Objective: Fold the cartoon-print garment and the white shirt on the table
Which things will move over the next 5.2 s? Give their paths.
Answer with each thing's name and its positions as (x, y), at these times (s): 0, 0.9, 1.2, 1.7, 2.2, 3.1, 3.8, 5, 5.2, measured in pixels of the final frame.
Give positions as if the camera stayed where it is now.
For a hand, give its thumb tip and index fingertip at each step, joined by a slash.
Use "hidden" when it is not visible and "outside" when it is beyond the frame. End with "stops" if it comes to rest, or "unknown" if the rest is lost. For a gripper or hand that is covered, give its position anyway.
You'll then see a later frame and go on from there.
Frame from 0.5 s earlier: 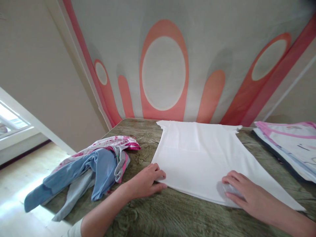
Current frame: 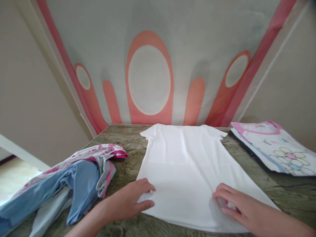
white T-shirt: (187, 165) (189, 170) (189, 170) (189, 170) (189, 170) (189, 166) (186, 157) (184, 153) (184, 154)
left hand: (153, 204)/(156, 194) (162, 183)/(165, 165) (165, 175)/(165, 161) (166, 170)/(165, 156) (164, 157)/(161, 148) (200, 147)/(195, 140) (215, 148)/(211, 140) (185, 133)/(182, 129) (186, 133)/(181, 130)
right hand: (223, 206)/(214, 203) (221, 181)/(217, 167) (216, 171)/(214, 159) (215, 168)/(214, 156) (218, 158)/(220, 150) (220, 135)/(220, 134) (225, 134)/(225, 132) (190, 132)/(191, 128) (188, 134)/(190, 130)

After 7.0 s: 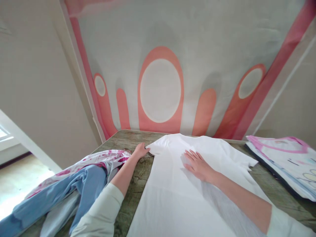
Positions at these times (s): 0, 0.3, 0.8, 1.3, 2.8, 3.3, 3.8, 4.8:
white T-shirt: (190, 184) (193, 184) (193, 185) (188, 182) (202, 183) (202, 182) (200, 177) (199, 173)
left hand: (149, 149)/(147, 146) (152, 147)/(150, 145) (154, 144)/(153, 144) (162, 150)/(163, 144) (213, 235)/(211, 210) (187, 178)/(188, 181) (172, 136)/(170, 134) (172, 133)/(173, 133)
right hand: (185, 165)/(183, 154) (172, 181)/(170, 166) (172, 171)/(169, 163) (160, 141)/(161, 144) (183, 139)/(182, 141) (188, 145)/(187, 143) (188, 147)/(188, 143) (192, 147)/(191, 140)

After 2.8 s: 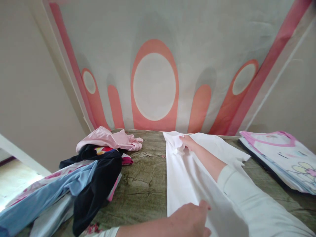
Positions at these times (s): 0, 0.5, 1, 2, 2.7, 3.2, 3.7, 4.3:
white T-shirt: (197, 181) (198, 179) (196, 174) (195, 170) (195, 173) stops
left hand: (209, 235)/(206, 208) (182, 177)/(184, 180) (167, 134)/(166, 132) (167, 131)/(168, 131) (172, 140)/(172, 136) (172, 139)/(173, 135) (171, 141)/(173, 139) (175, 143)/(175, 139)
right hand: (179, 137)/(178, 139) (184, 142)/(182, 141) (184, 145)/(183, 141) (187, 144)/(186, 137) (189, 142)/(187, 140) (190, 144)/(188, 141) (184, 145)/(183, 145) (183, 156)/(183, 155)

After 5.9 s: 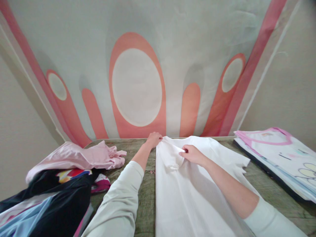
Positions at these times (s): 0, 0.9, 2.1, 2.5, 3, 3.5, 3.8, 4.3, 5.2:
white T-shirt: (192, 187) (195, 187) (197, 192) (196, 190) (196, 191) (202, 202) (202, 203) (207, 209) (213, 219)
left hand: (161, 140)/(162, 140) (165, 140)/(164, 135) (171, 157)/(171, 149) (171, 149)/(171, 143) (168, 152)/(170, 147) (168, 167)/(170, 160) (169, 169)/(171, 161) (174, 178)/(175, 168) unknown
right hand: (180, 154)/(182, 154) (195, 158)/(193, 155) (201, 160)/(201, 153) (199, 155)/(200, 148) (200, 155)/(199, 150) (182, 185)/(180, 170) (184, 190)/(179, 175) (189, 207)/(186, 196) outside

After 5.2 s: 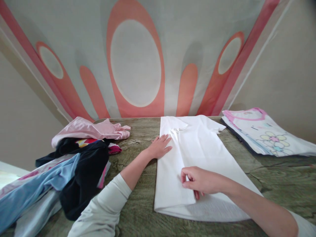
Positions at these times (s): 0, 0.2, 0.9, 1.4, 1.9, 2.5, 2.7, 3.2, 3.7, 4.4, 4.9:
white T-shirt: (193, 157) (193, 157) (193, 157) (193, 157) (193, 157) (193, 157) (193, 157) (193, 159) (193, 159) (186, 155) (184, 150)
right hand: (186, 186)/(184, 185) (188, 190)/(187, 190) (193, 204)/(196, 204) (185, 190)/(187, 193) (180, 175)/(175, 157) (181, 176)/(176, 158) (180, 177)/(176, 158) (179, 181)/(175, 162) (177, 194)/(172, 169) (176, 137)/(174, 132) (177, 140)/(176, 132)

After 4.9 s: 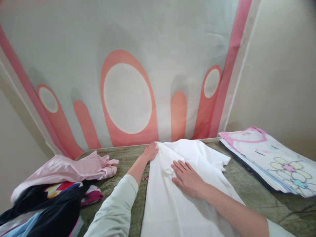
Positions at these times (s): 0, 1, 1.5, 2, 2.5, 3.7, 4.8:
white T-shirt: (184, 190) (187, 195) (183, 193) (182, 194) (184, 192) (178, 190) (177, 206)
left hand: (158, 149)/(157, 144) (167, 155)/(171, 150) (170, 169)/(172, 167) (175, 178)/(178, 168) (174, 177)/(176, 164) (180, 141)/(185, 146) (177, 151)/(179, 146)
right hand: (173, 178)/(171, 165) (211, 152)/(208, 148) (180, 158)/(184, 158) (183, 157)/(183, 155) (216, 154)/(219, 151) (183, 151)/(183, 148) outside

